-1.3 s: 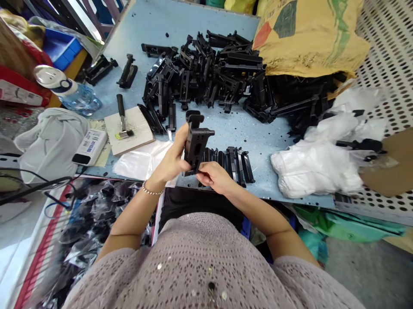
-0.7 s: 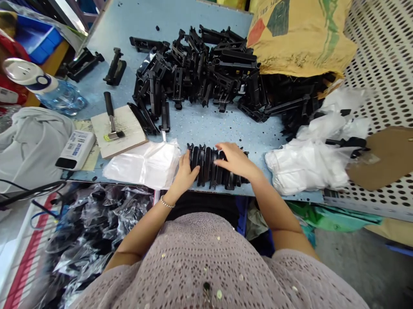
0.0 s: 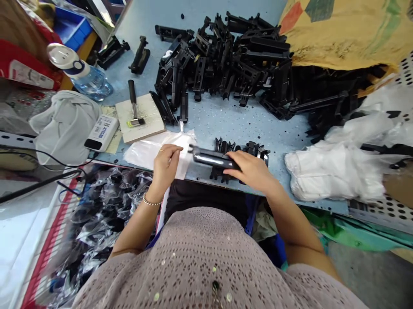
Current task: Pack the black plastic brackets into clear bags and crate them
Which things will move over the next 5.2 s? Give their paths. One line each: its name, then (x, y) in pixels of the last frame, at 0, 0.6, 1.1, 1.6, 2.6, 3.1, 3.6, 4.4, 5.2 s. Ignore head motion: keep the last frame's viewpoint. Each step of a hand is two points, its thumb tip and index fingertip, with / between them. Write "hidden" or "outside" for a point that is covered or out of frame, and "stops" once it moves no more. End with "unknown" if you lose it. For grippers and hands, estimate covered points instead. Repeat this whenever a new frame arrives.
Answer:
black plastic bracket: (213, 159) (214, 141) (189, 140) (195, 137) (190, 156) (115, 217) hidden hidden hidden
black plastic bracket: hidden hidden (216, 153) (216, 153) (216, 153) (216, 153) (213, 160) (184, 145) (182, 147)
clear plastic bag: hidden (177, 149) (172, 154) (175, 153) (186, 154) (116, 217) hidden hidden hidden
left hand: (187, 156)/(190, 153) (188, 150)/(188, 153) (182, 154)/(180, 154) (160, 157)/(171, 153) (185, 180)/(197, 160) (112, 214)/(114, 214) unknown
right hand: (221, 171)/(221, 158) (215, 155)/(209, 154) (191, 148)/(186, 152) (199, 150)/(196, 151) (193, 172)/(193, 172) (204, 167)/(191, 162) (226, 151)/(215, 148) (190, 155)/(187, 156) (188, 156)/(185, 158)

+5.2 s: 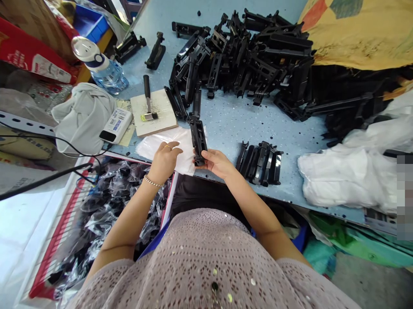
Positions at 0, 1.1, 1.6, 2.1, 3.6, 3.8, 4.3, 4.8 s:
black plastic bracket: (198, 142) (132, 183) hidden hidden hidden hidden hidden hidden
black plastic bracket: (245, 158) (245, 158) (232, 159) (221, 143) (193, 153) (193, 151) hidden hidden
black plastic bracket: (261, 162) (261, 162) (261, 162) (261, 162) (261, 162) (261, 162) (258, 169) (252, 161)
clear plastic bag: (182, 152) (133, 183) hidden hidden hidden hidden hidden hidden
left hand: (175, 152)/(182, 151) (144, 200)/(148, 187) (122, 203)/(118, 207) (190, 149)/(192, 150) (187, 171)/(202, 157) (197, 180)/(212, 165) (110, 222)/(105, 221) (129, 187)/(127, 189)
right hand: (202, 153)/(197, 154) (219, 175)/(208, 168) (245, 157)/(236, 151) (221, 155)/(218, 154) (200, 156)/(197, 164) (194, 172)/(192, 168) (261, 160)/(251, 151) (254, 172)/(259, 174)

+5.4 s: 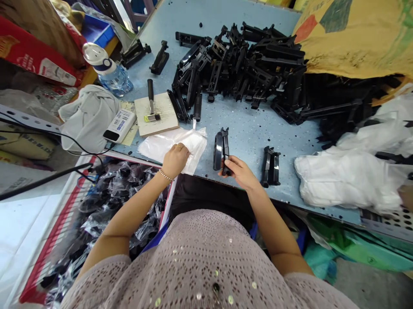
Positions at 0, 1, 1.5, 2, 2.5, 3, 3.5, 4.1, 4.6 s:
black plastic bracket: (221, 151) (188, 141) (200, 141) (188, 154) (191, 151) hidden hidden hidden hidden
black plastic bracket: (271, 167) (271, 167) (271, 167) (271, 167) (271, 167) (271, 167) (267, 166) (223, 152) (198, 138)
clear plastic bag: (190, 149) (184, 158) (181, 151) (183, 149) (190, 149) hidden hidden hidden hidden
clear plastic bag: hidden hidden hidden hidden hidden hidden hidden (187, 151) (178, 151)
left hand: (187, 153)/(187, 154) (185, 151)/(180, 149) (166, 150)/(176, 146) (182, 171)/(196, 156) (191, 181)/(205, 168) (121, 214)/(114, 214) unknown
right hand: (224, 161)/(224, 164) (194, 147)/(194, 150) (206, 151)/(204, 156) (194, 161)/(193, 164) (196, 167)/(196, 169) (240, 168)/(235, 160) (269, 176)/(269, 176) (222, 165)/(220, 164) (194, 149)/(194, 150)

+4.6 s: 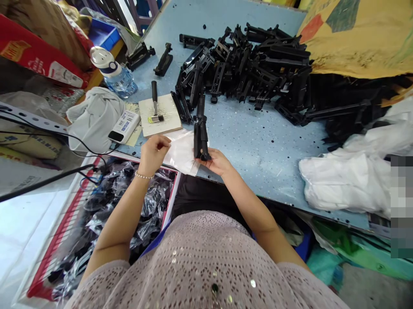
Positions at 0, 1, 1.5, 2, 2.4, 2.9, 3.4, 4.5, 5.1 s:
black plastic bracket: (201, 139) (190, 151) hidden hidden hidden hidden hidden hidden hidden
clear plastic bag: (181, 151) (190, 149) hidden hidden hidden hidden hidden hidden hidden
black plastic bracket: hidden hidden hidden hidden hidden (232, 83) (250, 155) (217, 156) (229, 146)
slim black plastic bracket: hidden hidden hidden hidden hidden hidden (244, 126) (242, 129) (249, 149)
left hand: (172, 147)/(171, 148) (196, 182)/(210, 168) unknown
right hand: (196, 150)/(197, 150) (195, 169)/(196, 171) (212, 170)/(209, 165) (226, 159)/(225, 156) (226, 161)/(225, 158) (227, 160)/(224, 158) (272, 149)/(264, 140) (239, 150)/(235, 155) (253, 145)/(240, 156)

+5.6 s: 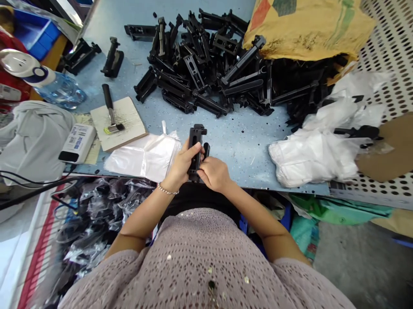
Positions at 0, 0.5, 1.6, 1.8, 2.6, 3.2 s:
black plastic bracket: (210, 106) (205, 103) (190, 158) (177, 150) (193, 151) hidden
black plastic bracket: hidden hidden hidden (236, 126) (213, 153) (184, 147)
left hand: (200, 143)/(199, 143) (198, 157)/(192, 145) (188, 135)/(197, 149) (186, 143)/(177, 130) (218, 160)/(211, 132) (184, 142)/(178, 123)
right hand: (200, 169)/(202, 170) (212, 105)/(210, 100) (189, 186)/(192, 178) (201, 147)/(201, 149) (225, 146)/(225, 141) (192, 174)/(196, 179)

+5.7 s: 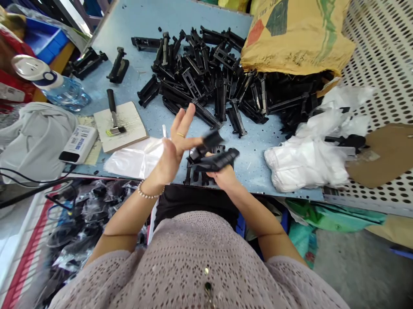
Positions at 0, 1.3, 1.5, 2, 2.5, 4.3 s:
black plastic bracket: (216, 159) (196, 178) (198, 174) (197, 168) (191, 144) (191, 159)
right hand: (205, 152)/(210, 170) (204, 176)/(208, 170) (207, 173)/(211, 168) (207, 163)/(207, 164) (191, 162)/(193, 175) (230, 161)/(226, 149)

